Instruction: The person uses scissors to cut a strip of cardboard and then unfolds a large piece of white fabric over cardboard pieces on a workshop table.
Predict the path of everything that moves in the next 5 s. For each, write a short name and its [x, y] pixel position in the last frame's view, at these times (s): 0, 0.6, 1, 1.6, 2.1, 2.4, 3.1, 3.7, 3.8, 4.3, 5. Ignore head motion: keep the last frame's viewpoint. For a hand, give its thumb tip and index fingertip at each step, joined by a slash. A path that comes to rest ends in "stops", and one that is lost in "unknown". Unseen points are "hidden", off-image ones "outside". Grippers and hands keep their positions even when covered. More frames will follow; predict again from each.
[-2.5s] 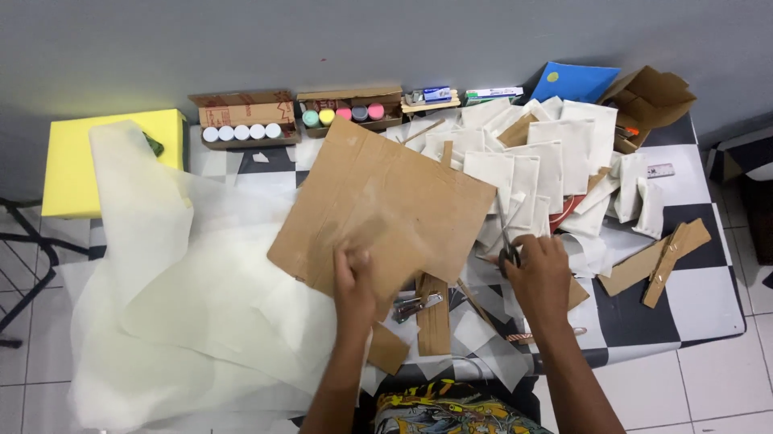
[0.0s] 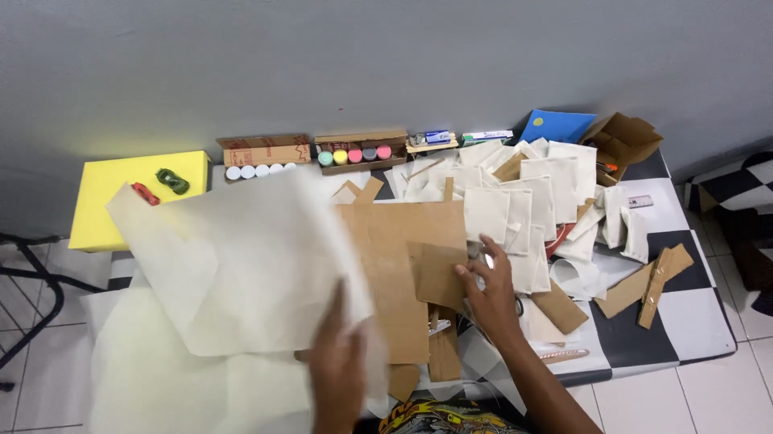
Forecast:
small cardboard square: [442, 276] hidden hidden [443, 287] [450, 296] [492, 282] [514, 271] [514, 260] [512, 255] [506, 263] [498, 275]
large translucent white fabric sheet: [248, 265] [303, 295] stops
left hand: [359, 331]/[341, 296] [431, 325]/[429, 285] [427, 324]/[423, 281] [409, 314]/[428, 272] [403, 310]/[417, 267] [397, 304]/[387, 271] [385, 287]/[357, 271] [378, 302]/[366, 275] [331, 303]/[297, 281] [294, 311]/[275, 291] [229, 324]/[178, 325]
right hand: [459, 268]/[461, 279] [432, 287]/[425, 272] [454, 278]/[448, 282] [444, 283]/[431, 275] [445, 278]/[432, 268] [505, 264]/[497, 264] [512, 275]/[520, 261] [513, 276]/[508, 243] [513, 272]/[510, 239] [456, 281]/[478, 244] [546, 251]/[519, 251]

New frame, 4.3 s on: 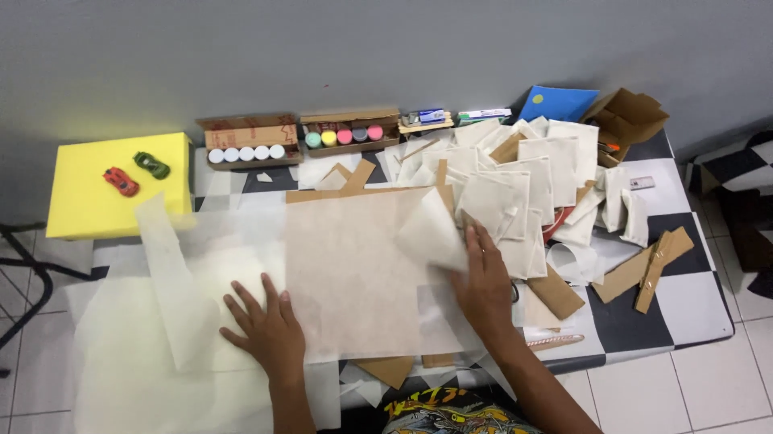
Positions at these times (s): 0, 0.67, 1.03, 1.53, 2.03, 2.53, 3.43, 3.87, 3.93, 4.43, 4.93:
small cardboard square: [498, 253] [488, 266] [488, 266] [488, 266] [482, 234] [496, 203] [429, 254] [428, 254] [430, 254] [432, 258] [433, 261]
large translucent white fabric sheet: [296, 283] [294, 281] [288, 286] [259, 307] [248, 318] [258, 320] stops
left hand: [283, 298]/[263, 278] [217, 311]/[164, 314] [147, 341]/[76, 375] unknown
right hand: [449, 267]/[472, 229] [542, 236]/[515, 235] [513, 237]/[514, 237] [487, 256]/[492, 246] [501, 250]/[512, 230] [519, 231]/[544, 206] [459, 228]/[445, 216] [477, 239]/[468, 227] [478, 244]/[468, 234] [458, 227]/[450, 222] [496, 204]/[492, 195]

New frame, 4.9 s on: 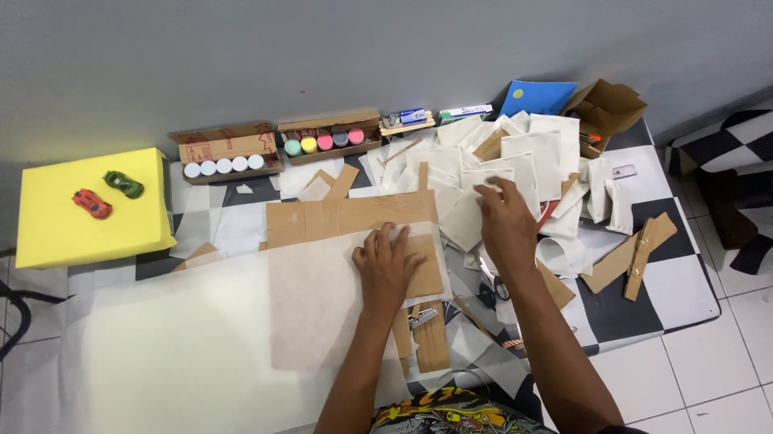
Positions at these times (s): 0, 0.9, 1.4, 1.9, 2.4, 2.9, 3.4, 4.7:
small cardboard square: [420, 265] [426, 303] [435, 294] [433, 274] [430, 269] [433, 267] stops
left hand: [424, 254]/[406, 230] [416, 239]/[410, 235] [412, 269]/[413, 245] [408, 262]/[409, 247] [409, 260]/[408, 249] [406, 263]/[408, 241] [400, 250]/[400, 238] [387, 230]/[398, 218]
right hand: [482, 200]/[476, 190] [427, 270]/[437, 247] [430, 270]/[440, 243] [435, 258]/[445, 263] [438, 258]/[447, 254] [440, 259]/[445, 234] [435, 260]/[453, 254] [447, 252]/[449, 239]

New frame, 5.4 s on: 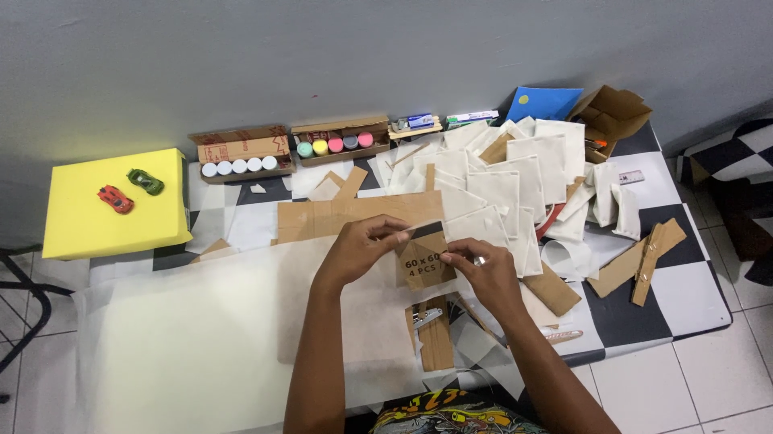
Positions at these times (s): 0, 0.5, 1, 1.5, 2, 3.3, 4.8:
small cardboard square: [425, 256] [424, 257] [424, 256] [425, 258] [421, 259] [388, 247] [405, 257]
large translucent white fabric sheet: [256, 330] [256, 330] [255, 331] [254, 332] [253, 335] [295, 242] [289, 240]
left hand: [404, 236]/[411, 224] [405, 250]/[411, 229] [405, 251]/[412, 232] [405, 253]/[414, 237] [405, 258]/[412, 247] [392, 295]/[381, 265] [404, 268]/[377, 254]
right hand: [442, 257]/[444, 250] [443, 256]/[444, 249] [443, 257]/[443, 250] [431, 258]/[438, 252] [433, 261]/[431, 243] [410, 256]/[407, 270] [415, 240]/[425, 239]

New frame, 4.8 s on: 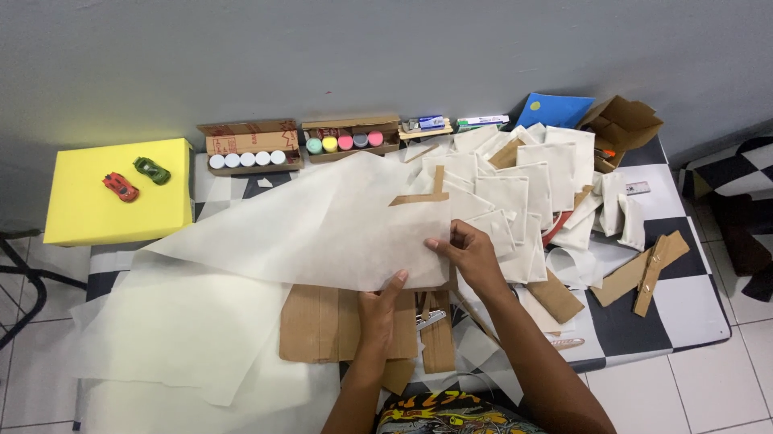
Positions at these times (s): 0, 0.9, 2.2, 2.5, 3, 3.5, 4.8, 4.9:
small cardboard square: [411, 257] [407, 257] [413, 258] [415, 252] [414, 252] [415, 252] [425, 230] [427, 233]
small green and metal stapler: [431, 318] [431, 318] [431, 318] [431, 318] [429, 328] [453, 315] [437, 282] [439, 280]
left hand: [410, 267]/[383, 253] [404, 270]/[382, 252] [410, 280]/[392, 258] [406, 276]/[387, 259] [406, 274]/[387, 255] [403, 273]/[397, 267] [422, 270]/[408, 258] [423, 272]/[409, 258]
right hand: [423, 241]/[432, 240] [418, 239]/[426, 238] [434, 231]/[436, 228] [470, 253]/[474, 243] [421, 335]/[420, 307] [472, 322]/[458, 307] [436, 285]/[433, 292] [439, 281]/[434, 290]

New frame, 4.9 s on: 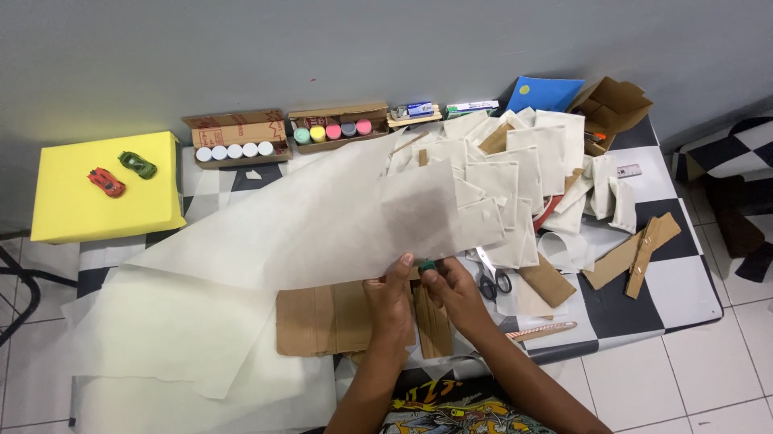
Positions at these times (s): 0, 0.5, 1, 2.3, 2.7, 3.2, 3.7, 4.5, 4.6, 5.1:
small cardboard square: [415, 221] [417, 221] [416, 223] [406, 240] [399, 251] [394, 255] [394, 246] [396, 234] [389, 222] [378, 216]
small green and metal stapler: [426, 266] [430, 261] [429, 264] [414, 260] [476, 263] [456, 243] [457, 242] [461, 224] [444, 231] [416, 263]
left hand: [412, 259]/[399, 247] [416, 261]/[402, 247] [413, 258]/[404, 257] [406, 256]/[409, 270] [393, 269]/[382, 260] [386, 273]/[370, 250] [407, 273]/[395, 258] [399, 269]/[384, 257] [392, 263]/[378, 253] [398, 256]/[381, 248]
right hand: [427, 268]/[423, 277] [431, 261]/[425, 270] [430, 268]/[428, 276] [414, 263]/[417, 276] [449, 265]/[459, 262] [420, 243]/[426, 232] [421, 235]/[447, 252] [433, 223]/[436, 226] [433, 238]/[429, 235] [418, 273]/[412, 264]

